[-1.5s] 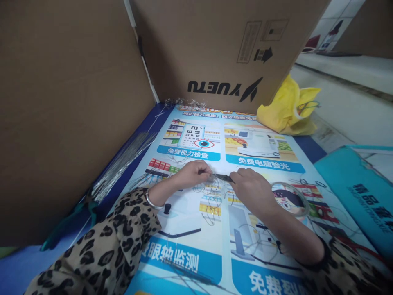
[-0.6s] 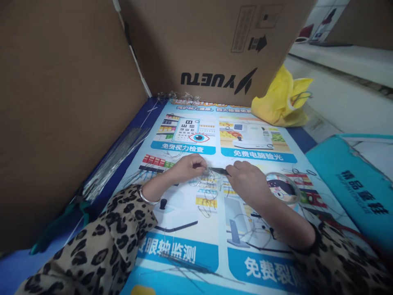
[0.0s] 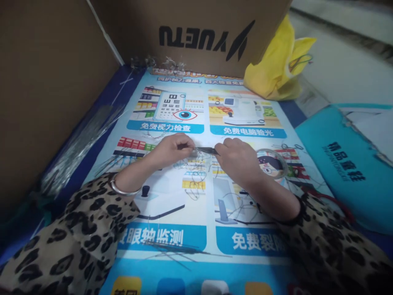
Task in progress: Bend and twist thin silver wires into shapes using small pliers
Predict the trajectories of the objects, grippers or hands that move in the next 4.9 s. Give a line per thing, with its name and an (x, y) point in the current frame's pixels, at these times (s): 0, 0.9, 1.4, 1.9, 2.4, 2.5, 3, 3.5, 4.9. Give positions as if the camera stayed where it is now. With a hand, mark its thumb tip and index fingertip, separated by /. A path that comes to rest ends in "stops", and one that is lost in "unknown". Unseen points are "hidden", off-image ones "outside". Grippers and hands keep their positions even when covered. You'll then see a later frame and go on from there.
small pliers: (211, 151) (214, 143) (214, 145) stops
right hand: (221, 152)/(222, 152) (222, 148)/(224, 148) (219, 149)/(221, 148) (220, 148)/(222, 150) (224, 143)/(224, 146) (224, 144)/(223, 146) (224, 145)/(221, 143) (225, 146)/(224, 147) (221, 148)/(223, 150)

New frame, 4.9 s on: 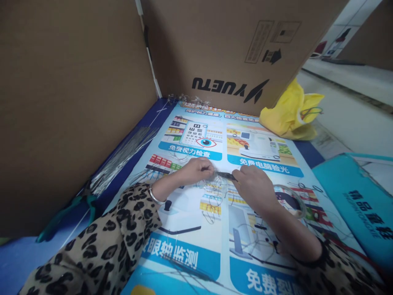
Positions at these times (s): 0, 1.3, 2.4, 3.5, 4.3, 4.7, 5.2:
left hand: (210, 172)/(210, 177) (210, 173)/(209, 177) (212, 175)/(209, 181) (214, 180)/(208, 183) (214, 181)/(220, 171) (218, 176)/(221, 178) (215, 173)/(216, 178)

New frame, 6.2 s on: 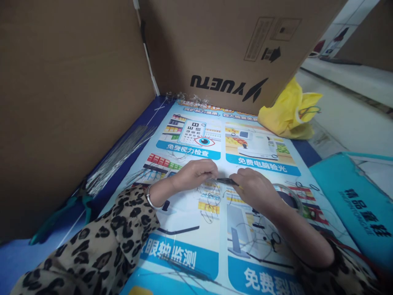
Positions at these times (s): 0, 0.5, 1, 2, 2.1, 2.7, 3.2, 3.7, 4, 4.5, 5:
thin silver wire piece: (216, 179) (215, 178) (215, 178) (215, 176) (215, 176) (212, 171) (212, 174) stops
left hand: (210, 173)/(215, 180) (211, 173)/(215, 179) (212, 173)/(216, 180) (215, 173)/(216, 177) (215, 173)/(216, 177) (208, 167)/(212, 171) (207, 168)/(211, 171) (209, 177)/(213, 171) (209, 176)/(211, 174) (211, 179)/(215, 177) (215, 184)/(216, 179)

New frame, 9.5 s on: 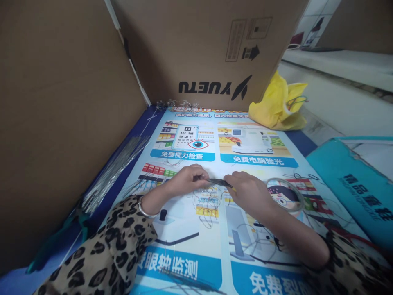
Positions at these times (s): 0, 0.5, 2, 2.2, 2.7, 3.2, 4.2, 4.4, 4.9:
right hand: (230, 186)/(229, 186) (229, 186)/(229, 187) (226, 186)/(226, 186) (227, 185)/(226, 185) (234, 180)/(232, 183) (232, 184)/(230, 185) (232, 186)/(230, 186) (233, 183)/(231, 185) (238, 181)/(234, 184)

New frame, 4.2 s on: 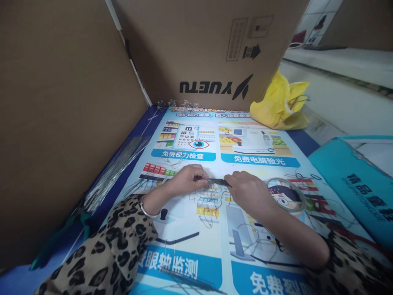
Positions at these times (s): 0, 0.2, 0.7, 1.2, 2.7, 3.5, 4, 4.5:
right hand: (233, 185)/(231, 186) (234, 183)/(232, 184) (239, 181)/(235, 184) (241, 183)/(238, 187) (234, 182)/(231, 181) stops

